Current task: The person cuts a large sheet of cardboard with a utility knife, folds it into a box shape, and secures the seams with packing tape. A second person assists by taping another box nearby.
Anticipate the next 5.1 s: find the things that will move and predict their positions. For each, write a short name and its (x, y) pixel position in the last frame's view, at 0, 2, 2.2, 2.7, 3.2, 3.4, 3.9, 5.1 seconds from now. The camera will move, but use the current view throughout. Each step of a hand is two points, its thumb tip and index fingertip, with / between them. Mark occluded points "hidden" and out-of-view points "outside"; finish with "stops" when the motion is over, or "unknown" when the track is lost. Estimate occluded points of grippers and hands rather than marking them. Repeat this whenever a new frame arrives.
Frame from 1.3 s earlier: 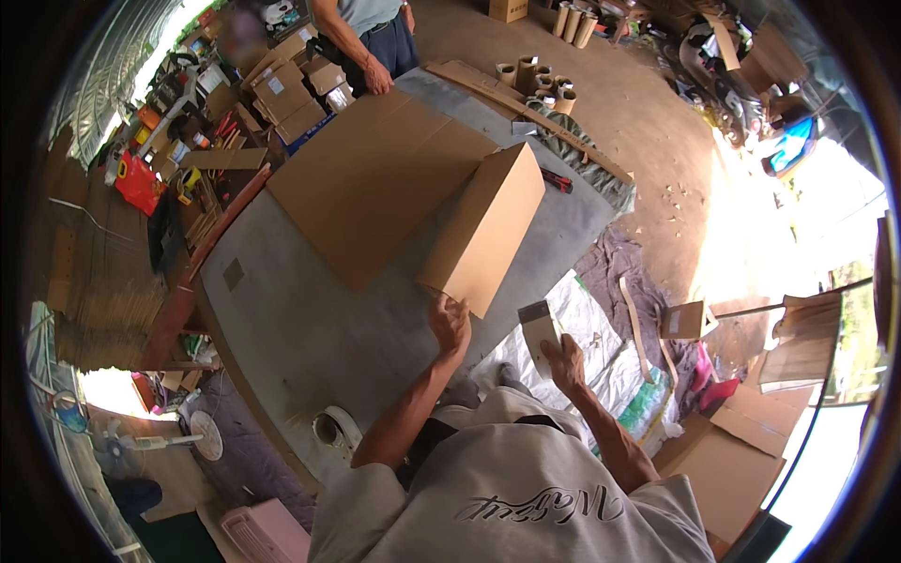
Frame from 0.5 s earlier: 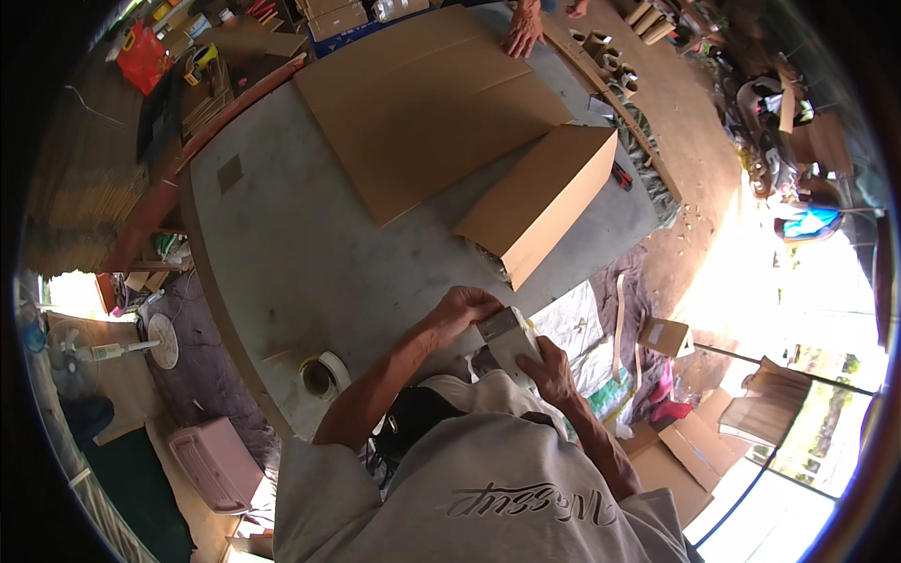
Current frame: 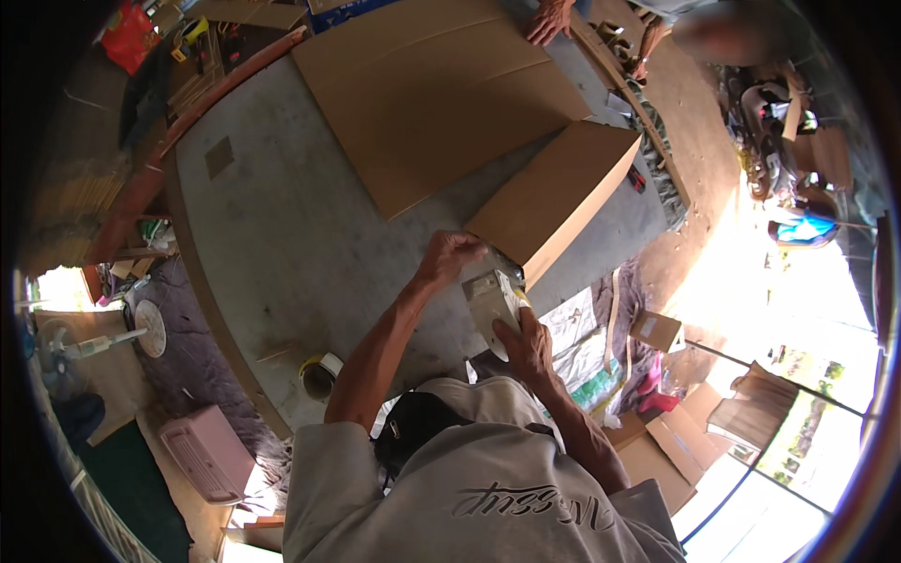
long triangular cardboard box: (556, 200) (561, 200) (560, 198) (562, 195) (556, 191) (562, 199) (549, 201) (532, 217)
white tape dispenser with yellow roll: (496, 310) (568, 328) (579, 310) (575, 294) (578, 297) (628, 302) (579, 328) (614, 311)
left hand: (480, 250)/(481, 251) (526, 262)/(536, 201) (521, 262)/(534, 201) (520, 261)/(530, 203) (520, 256)/(532, 218) (521, 256)/(533, 203) (537, 297)/(538, 279) (468, 258)/(460, 255)
right hand: (498, 326)/(513, 322) (541, 344)/(560, 338) (558, 324)/(578, 315) (550, 302)/(568, 300) (558, 291)/(572, 291) (607, 290)/(615, 300) (584, 325)/(581, 342) (623, 326)/(617, 326)

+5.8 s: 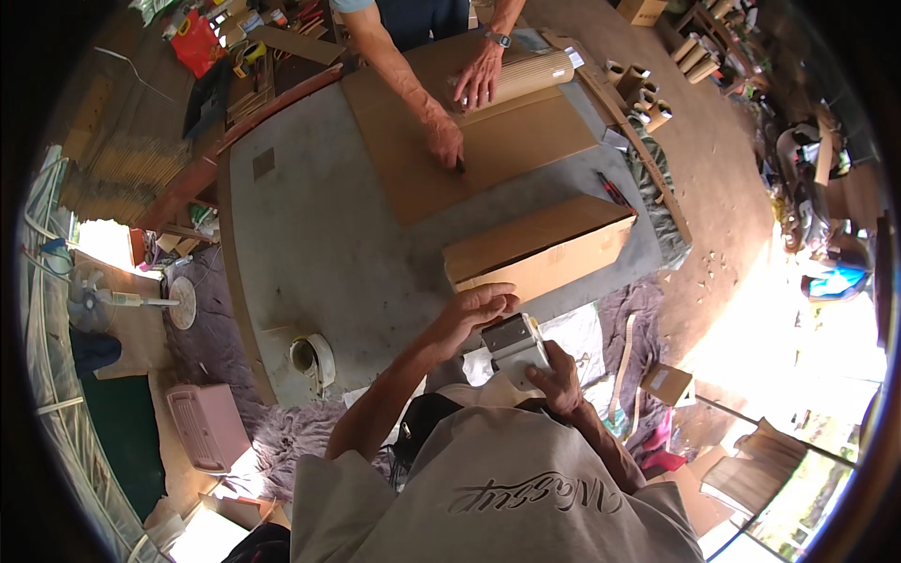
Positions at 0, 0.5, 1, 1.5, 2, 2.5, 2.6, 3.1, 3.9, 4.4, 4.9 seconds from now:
long triangular cardboard box: (539, 251) (539, 251) (539, 251) (539, 251) (539, 251) (544, 251) (538, 248) (551, 254) (544, 243) (517, 209) (535, 253)
white tape dispenser with yellow roll: (517, 349) (495, 330) (495, 332) (490, 330) (484, 315) (486, 310) (483, 307) (475, 319) (497, 369) (477, 309) (485, 330)
left hand: (498, 299)/(510, 292) (486, 288)/(485, 290) (467, 249)/(464, 247) (468, 247)/(463, 244) (465, 252)/(461, 250) (457, 243)/(453, 238) (437, 235)/(435, 231) (470, 262)/(485, 248) (491, 224)/(465, 232) (457, 175)/(449, 170) (476, 241)/(464, 241)
right hand: (527, 370)/(535, 353) (504, 348)/(510, 346) (503, 341)/(505, 344) (498, 339)/(500, 343) (494, 329)/(492, 329) (497, 324)/(495, 326) (494, 322)/(492, 324) (479, 319)/(485, 324) (501, 366)/(505, 372) (480, 315)/(486, 317) (494, 343)/(501, 351)

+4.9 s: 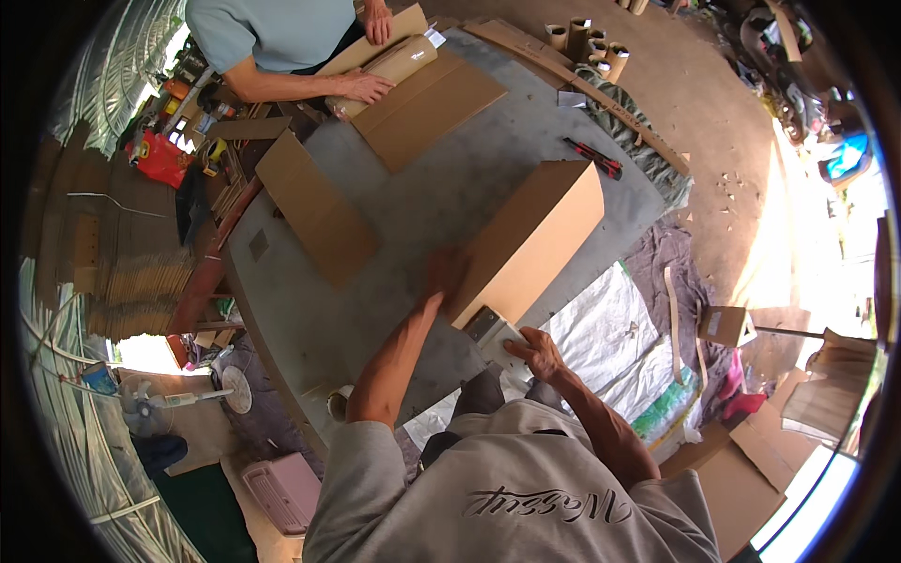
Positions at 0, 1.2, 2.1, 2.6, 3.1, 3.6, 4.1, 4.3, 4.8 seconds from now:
long triangular cardboard box: (527, 243) (513, 233) (528, 242) (529, 247) (507, 234) (463, 219) (511, 239) stops
white tape dispenser with yellow roll: (497, 338) (522, 362) (492, 344) (540, 380) (523, 369) (461, 321) (482, 337) (493, 339) (494, 328)
left hand: (466, 253)/(457, 256) (454, 234)/(438, 251) (478, 273)/(472, 260) (476, 259)/(462, 274) (448, 235)/(434, 261) (411, 219)/(416, 229) (453, 280)/(455, 258) (458, 280)/(459, 254) (467, 313)/(482, 283)
right hand: (508, 348)/(521, 353) (526, 363)/(525, 360) (493, 345)/(504, 344) (541, 384)/(548, 384) (525, 368)/(534, 370) (470, 325)/(477, 324) (485, 341)/(494, 339) (494, 342)/(504, 344) (497, 333)/(512, 339)

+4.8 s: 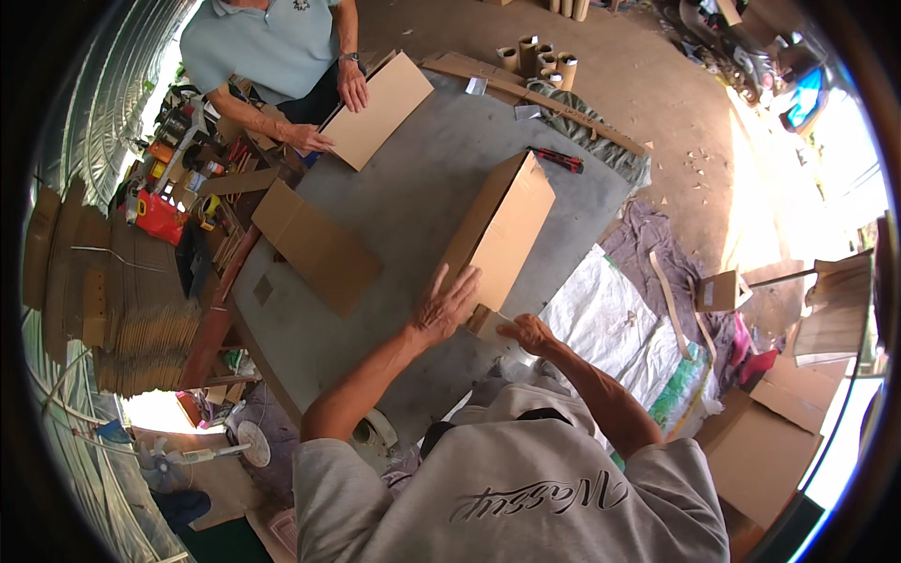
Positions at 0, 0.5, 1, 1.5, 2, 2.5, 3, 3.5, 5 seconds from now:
white tape dispenser with yellow roll: (496, 327) (518, 336) (543, 293) (544, 274) (524, 259) (522, 257) (515, 252) (544, 281) (514, 262)
left hand: (468, 312)/(477, 282) (485, 332)/(492, 314) (500, 250)/(515, 255) (511, 256)/(511, 256) (474, 221)/(465, 213) (470, 220)/(459, 211) (459, 242)/(453, 218) (485, 253)/(474, 227) (475, 268)/(470, 265)
right hand: (500, 330)/(515, 335) (502, 333)/(521, 332) (553, 299)/(561, 302) (556, 274)/(560, 276) (540, 266)/(533, 261) (534, 255)/(532, 263) (521, 248)/(527, 258) (552, 279)/(554, 289) (526, 262)/(530, 269)

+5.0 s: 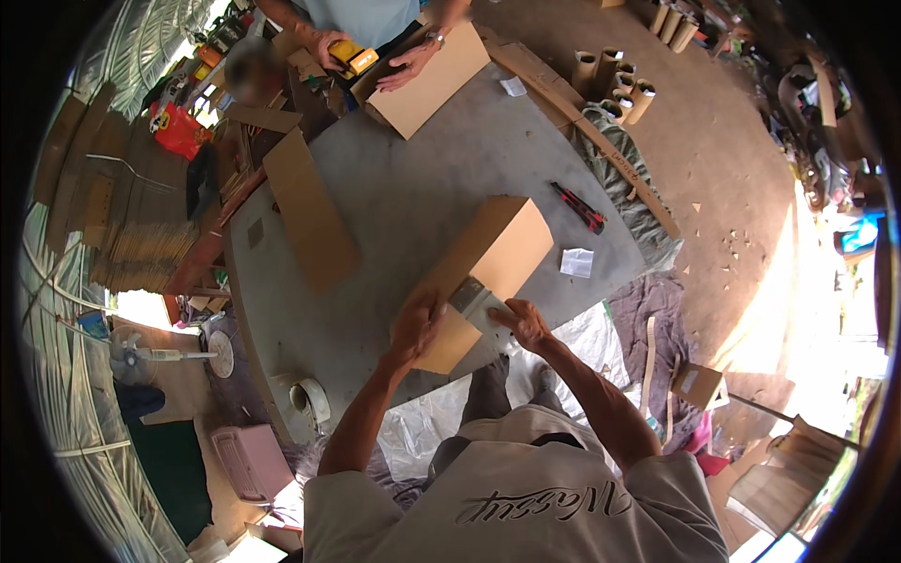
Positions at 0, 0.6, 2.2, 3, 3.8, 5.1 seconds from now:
long triangular cardboard box: (476, 279) (474, 285) (462, 276) (434, 252) (463, 277) (459, 274)
white tape dispenser with yellow roll: (483, 310) (540, 356) (479, 317) (487, 325) (485, 324) (582, 326)
left hand: (440, 304)/(439, 297) (434, 287)/(430, 291) (422, 284)/(418, 272) (375, 247)/(368, 235) (440, 286)/(441, 269) (472, 319)/(475, 289)
right hand: (493, 317)/(498, 320) (549, 357)/(553, 363) (483, 324)/(491, 324) (493, 328)/(492, 328) (487, 323)/(492, 328) (571, 326)/(589, 335)

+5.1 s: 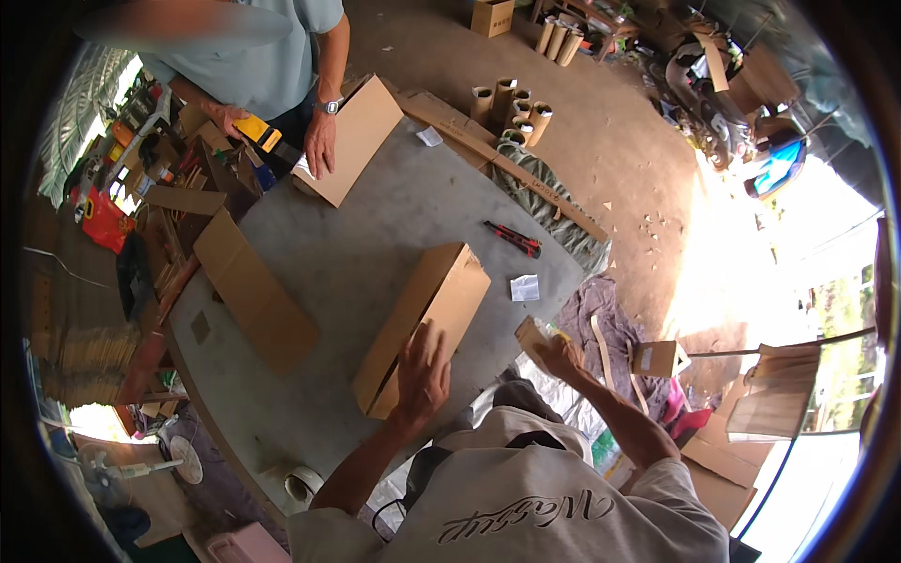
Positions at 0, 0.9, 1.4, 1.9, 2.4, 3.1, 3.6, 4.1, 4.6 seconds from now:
long triangular cardboard box: (422, 327) (420, 334) (426, 331) (413, 343) (420, 337) (448, 302) (423, 334) (410, 347) (408, 350)
white tape dispenser with yellow roll: (542, 342) (553, 220) stops
red and black utility knife: (515, 239) (502, 230) (524, 289) (522, 268) (511, 297) (522, 303) (525, 290) (489, 297) (467, 302)
left hand: (448, 364)/(444, 336) (423, 351)/(406, 323) (463, 308)/(438, 292) (460, 299)/(439, 297) (454, 301)/(440, 291) (449, 302)/(431, 288) (445, 304)/(433, 302) (453, 298)/(438, 306) (453, 301)/(438, 302)
right hand: (532, 345)/(549, 347) (514, 256)/(512, 243) (522, 303)/(523, 300) (522, 278)/(517, 278) (515, 315)/(514, 331) (533, 316)/(517, 326) (522, 303)/(518, 306) (486, 306)/(492, 306) (473, 310)/(481, 307)

